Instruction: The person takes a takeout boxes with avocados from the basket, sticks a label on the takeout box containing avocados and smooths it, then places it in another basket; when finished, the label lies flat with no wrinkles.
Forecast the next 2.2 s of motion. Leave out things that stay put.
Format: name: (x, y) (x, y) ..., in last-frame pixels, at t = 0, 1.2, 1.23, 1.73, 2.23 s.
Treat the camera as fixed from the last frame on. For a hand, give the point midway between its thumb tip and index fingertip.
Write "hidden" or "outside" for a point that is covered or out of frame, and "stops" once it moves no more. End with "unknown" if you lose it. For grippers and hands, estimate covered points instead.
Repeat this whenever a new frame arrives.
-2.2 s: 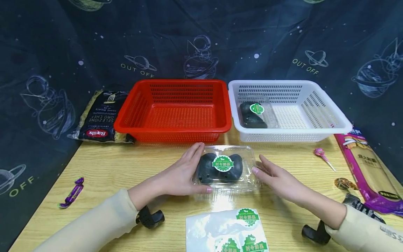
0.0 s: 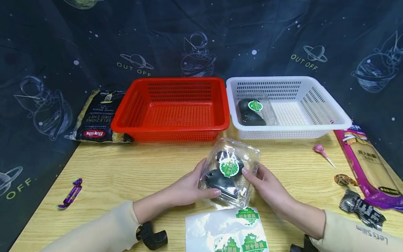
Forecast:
clear labeled takeout box with avocados: (230, 173) (240, 171) (242, 171) (247, 171) (248, 169)
left hand: (207, 172) (210, 163) (210, 162) (229, 116) unknown
right hand: (241, 162) (245, 160) (248, 160) (253, 161) (254, 158)

